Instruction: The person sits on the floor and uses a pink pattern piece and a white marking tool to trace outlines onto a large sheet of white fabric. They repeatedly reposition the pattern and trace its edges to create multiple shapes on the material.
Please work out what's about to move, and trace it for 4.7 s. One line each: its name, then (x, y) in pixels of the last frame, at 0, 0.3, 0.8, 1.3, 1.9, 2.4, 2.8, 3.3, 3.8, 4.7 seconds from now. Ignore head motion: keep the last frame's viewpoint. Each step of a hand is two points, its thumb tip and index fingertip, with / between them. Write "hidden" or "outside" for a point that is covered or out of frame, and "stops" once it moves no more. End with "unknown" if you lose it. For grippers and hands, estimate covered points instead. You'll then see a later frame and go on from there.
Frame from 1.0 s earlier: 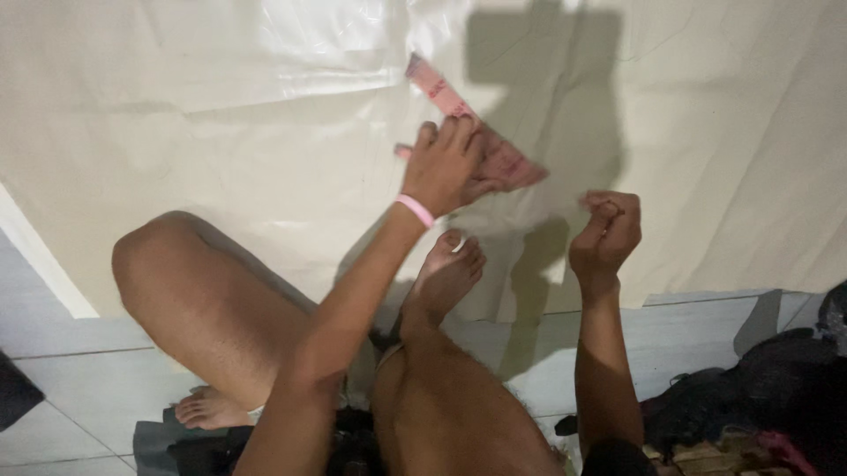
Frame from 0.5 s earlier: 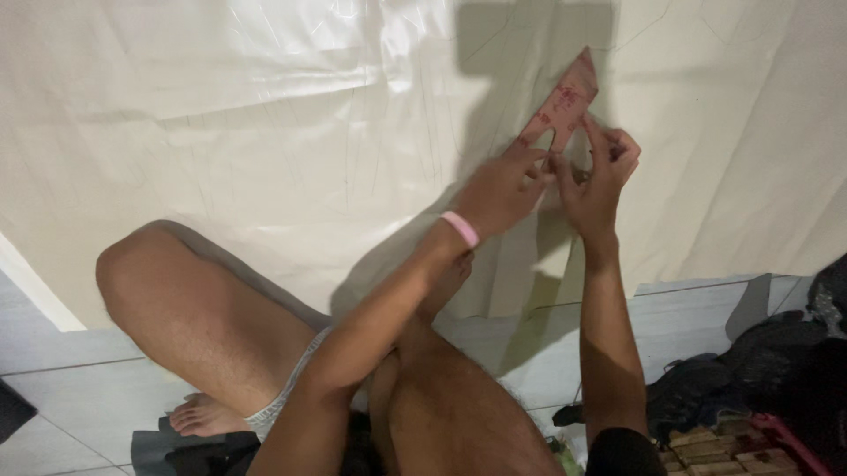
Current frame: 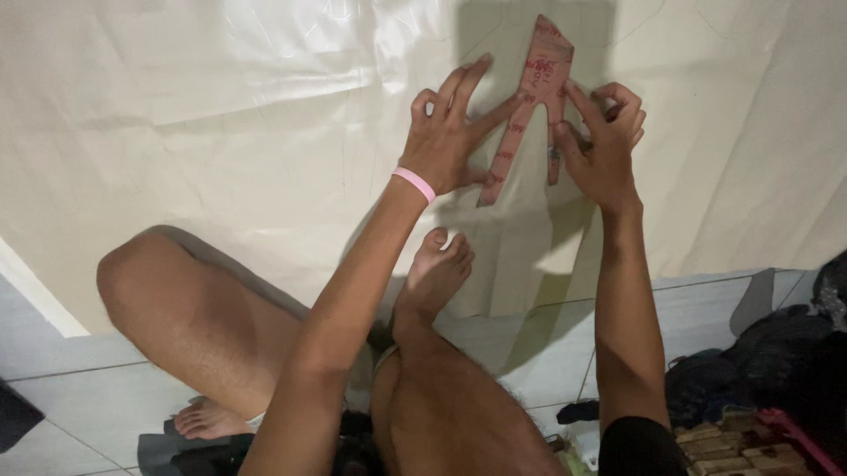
left hand: (486, 193)/(521, 99) (485, 197)/(519, 94) (487, 199)/(519, 93) (490, 198)/(523, 93) (487, 200)/(524, 92) (489, 202)/(524, 93) (488, 199)/(525, 90) (498, 175)/(552, 120) (508, 196)/(559, 151) (536, 148)/(555, 109)
right hand: (551, 132)/(565, 89) (546, 137)/(568, 84) (546, 133)/(569, 81) (547, 133)/(569, 81) (548, 137)/(569, 81) (547, 140)/(569, 84) (548, 140)/(568, 84) (633, 94)/(636, 68) (513, 198)/(489, 194) (587, 14)/(570, 9)

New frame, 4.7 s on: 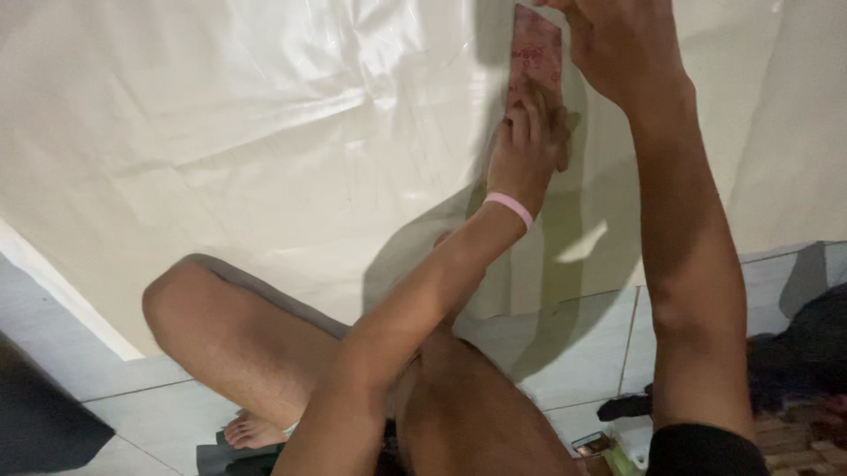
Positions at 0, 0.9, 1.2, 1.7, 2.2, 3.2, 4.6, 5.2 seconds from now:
pink V-shaped pattern piece: (535, 71) (536, 69) (535, 69) (537, 72) (538, 72) (540, 73) (396, 151) (653, 127)
thin marking tool: hidden (543, 15) (568, 27) (567, 139) (501, 210) (576, 174) hidden hidden
left hand: (542, 142)/(558, 100) (516, 154)/(552, 138) (526, 149)/(554, 139) (512, 163)/(555, 140) (500, 174)/(555, 141) (503, 158)/(557, 129) (372, 97)/(355, 106) (541, 165)/(537, 119)
right hand: (574, 3)/(555, 0) (571, 21)/(554, 16) (592, 43)/(583, 42) (593, 157)/(577, 143) (529, 231)/(518, 221) (599, 184)/(582, 177) (690, 231)/(693, 222) (675, 213)/(680, 205)

